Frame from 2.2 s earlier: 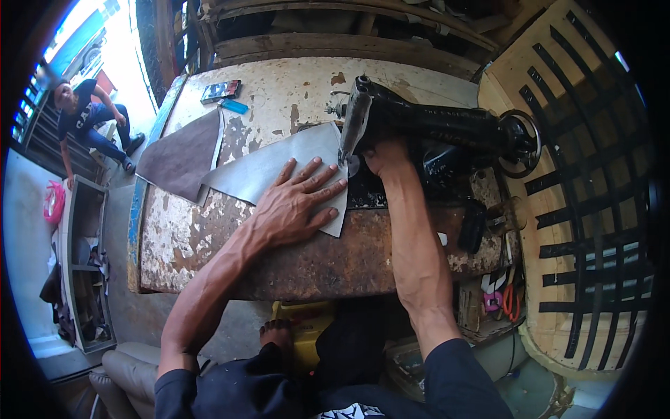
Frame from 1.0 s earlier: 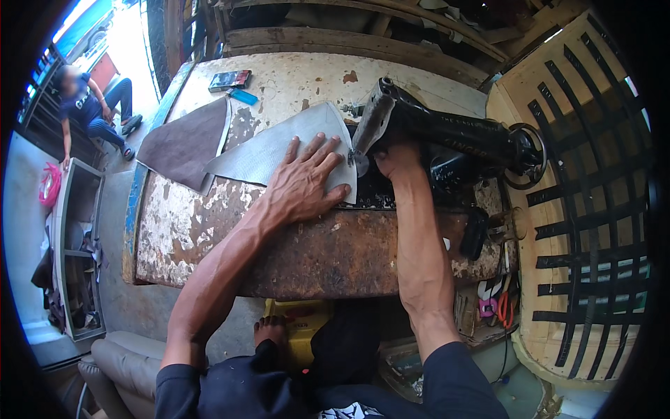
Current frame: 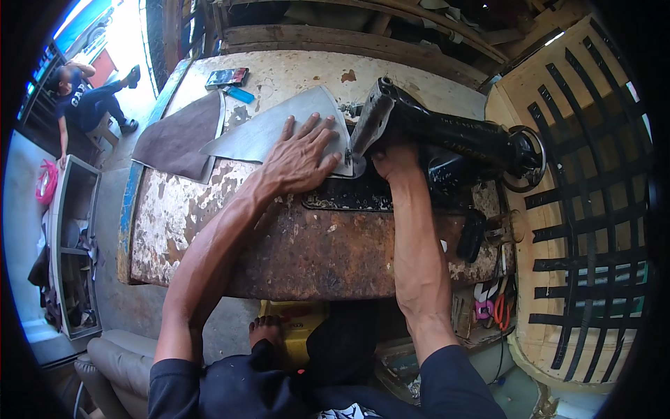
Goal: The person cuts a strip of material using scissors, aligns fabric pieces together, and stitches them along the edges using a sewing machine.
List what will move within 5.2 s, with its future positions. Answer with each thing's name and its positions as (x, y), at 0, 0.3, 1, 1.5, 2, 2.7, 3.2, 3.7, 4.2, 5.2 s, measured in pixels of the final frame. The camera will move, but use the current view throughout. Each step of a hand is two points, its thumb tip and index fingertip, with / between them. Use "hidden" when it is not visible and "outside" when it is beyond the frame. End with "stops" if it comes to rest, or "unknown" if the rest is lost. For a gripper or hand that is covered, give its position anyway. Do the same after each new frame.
light grey triangular fabric panel: (281, 130) (286, 128) (289, 127) stops
brown triangular fabric piece: (182, 138) (182, 138) (182, 138) (182, 138) (182, 138) (177, 249) (192, 251) (267, 228) (273, 253) hidden
grey-backed brown triangular fabric piece: hidden hidden hidden hidden hidden (246, 246) (254, 284) (401, 345) (273, 182) (297, 236)
left hand: (339, 165)/(330, 134) (334, 163)/(340, 141) (330, 180)/(342, 162) (328, 186)/(344, 169) (303, 167)/(313, 149) (220, 266)/(219, 253) (144, 217)/(165, 222) (316, 267)/(317, 253) (234, 196)/(233, 177) (289, 194)/(309, 177)
right hand: (379, 153)/(376, 116) (377, 149)/(376, 111) (388, 118)/(378, 107) (386, 112)/(374, 99) (386, 116)/(380, 103) (275, 256)/(274, 229) (303, 291)/(309, 287) (416, 319)/(428, 296) (385, 216)/(369, 206) (342, 264)/(331, 255)

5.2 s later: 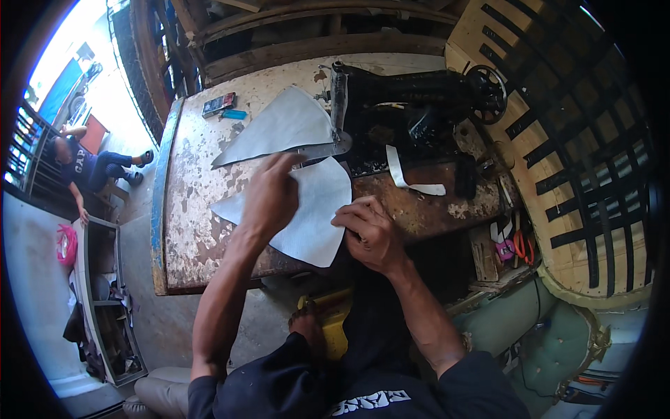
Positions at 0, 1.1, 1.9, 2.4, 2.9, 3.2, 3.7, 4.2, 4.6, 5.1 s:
grey-backed brown triangular fabric piece: (304, 213) (298, 223) (293, 227) (293, 227) (278, 212) (278, 194) (284, 187) (276, 191) stops
left hand: (288, 179)/(301, 161) (343, 179)/(337, 176) (343, 178)/(337, 177) (347, 191)/(348, 182) (325, 183)/(324, 167) (330, 174)/(332, 156) (331, 169)/(335, 148) stops
right hand: (350, 229)/(337, 221) (338, 253)/(332, 239) (341, 265)/(336, 249) (344, 268)/(338, 252) (340, 267)/(332, 250) (342, 256)/(336, 239) (355, 95)/(341, 91) (347, 108)/(342, 105) (346, 111)/(336, 92) (351, 128)/(342, 96)

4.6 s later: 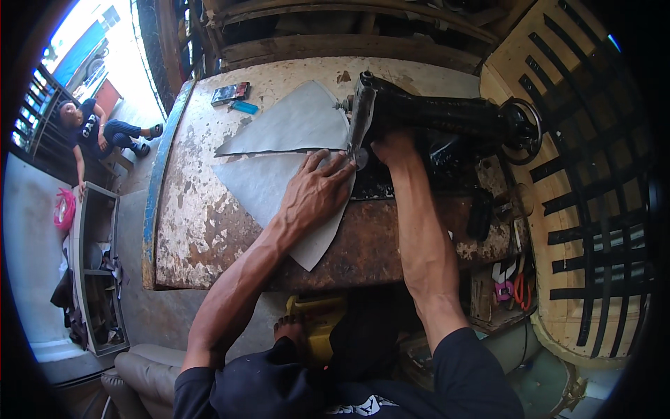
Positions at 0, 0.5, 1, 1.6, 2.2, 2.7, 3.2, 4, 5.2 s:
grey-backed brown triangular fabric piece: (285, 197) (289, 195) (292, 192) (304, 190) (306, 182) (307, 177) (309, 178) (310, 161) (289, 135)
right hand: (372, 120)/(365, 98) (375, 140)/(370, 104) (372, 139)/(371, 107) (354, 129)/(364, 99) (354, 127)/(362, 98) (370, 104)/(366, 93) (370, 106)/(366, 93) (363, 125)/(363, 101) (380, 107)/(370, 94)

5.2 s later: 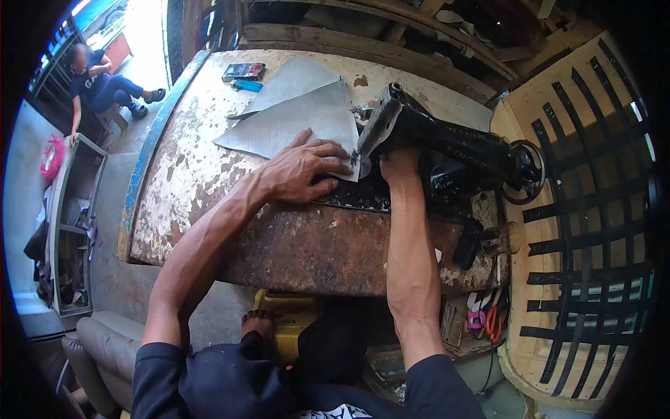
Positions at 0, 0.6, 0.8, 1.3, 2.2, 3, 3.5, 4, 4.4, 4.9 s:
grey-backed brown triangular fabric piece: (298, 128) (294, 122) (297, 121) (295, 120) (271, 132) (255, 191) (247, 232) (247, 232) (247, 232) (193, 258)
orange-handled scissors: (494, 314) (494, 314) (494, 314) (494, 314) (494, 314) (492, 310) (490, 308) (491, 331) (494, 334) (412, 291)
left hand: (330, 185)/(348, 173) (331, 183)/(346, 166) (332, 181)/(347, 163) (330, 182)/(346, 167) (328, 174)/(336, 148) (308, 196)/(292, 175) (365, 115)/(352, 135) (359, 85)/(361, 96) (360, 144)/(365, 142) (263, 229)/(258, 186)
right hand: (392, 119)/(384, 104) (383, 133)/(378, 105) (384, 131)/(387, 103) (410, 113)/(393, 100) (405, 110)/(392, 92) (498, 290)/(499, 287) (490, 316)/(498, 315) (491, 351)/(509, 339) (485, 361)/(507, 341) (402, 331)/(425, 292)

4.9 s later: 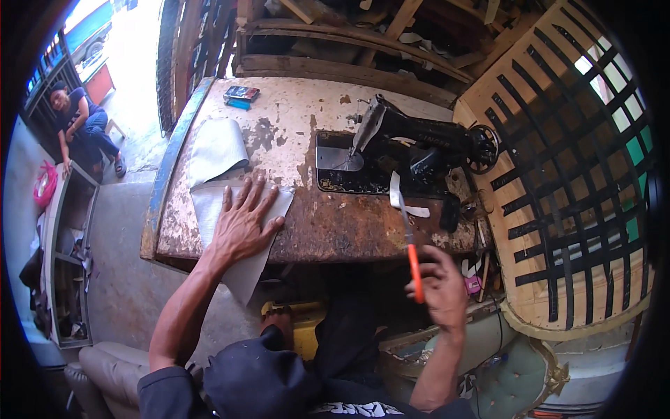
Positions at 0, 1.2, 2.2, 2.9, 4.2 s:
grey-backed brown triangular fabric piece: (239, 228) (236, 248) (221, 246) (187, 222) (251, 244)
orange-handled scissors: (411, 251) (317, 232) (302, 192) (412, 215) (413, 192)
white strip of material: (398, 202) (398, 202) (398, 202) (398, 202) (362, 211)
left hand: (281, 220)/(271, 187) (272, 254)/(271, 224) (258, 274)/(270, 245) (210, 198)/(206, 178) (294, 198)/(291, 191)
right hand: (411, 284)/(422, 250) (320, 246)/(316, 224) (314, 207)/(299, 191) (411, 223)/(416, 194) (367, 219)/(371, 208)

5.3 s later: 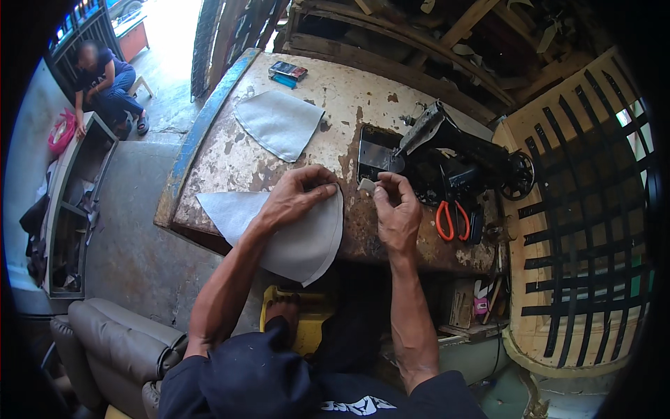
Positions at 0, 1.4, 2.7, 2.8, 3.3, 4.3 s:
grey-backed brown triangular fabric piece: (281, 228) (295, 238) (300, 235) (304, 234) (328, 195) (325, 194)
white strip of material: (368, 186) (353, 191) (364, 202) (365, 205) (387, 205) (388, 212)
left hand: (336, 191)/(335, 185) (345, 195)/(342, 187) (348, 176)/(341, 176) (353, 175)/(347, 173) (392, 170)/(388, 167) (375, 183)/(386, 173)
right hand: (377, 189)/(379, 179) (355, 195)/(356, 191) (368, 188)/(370, 179) (361, 184)/(364, 180) (389, 183)/(393, 178) (384, 202)/(386, 190)

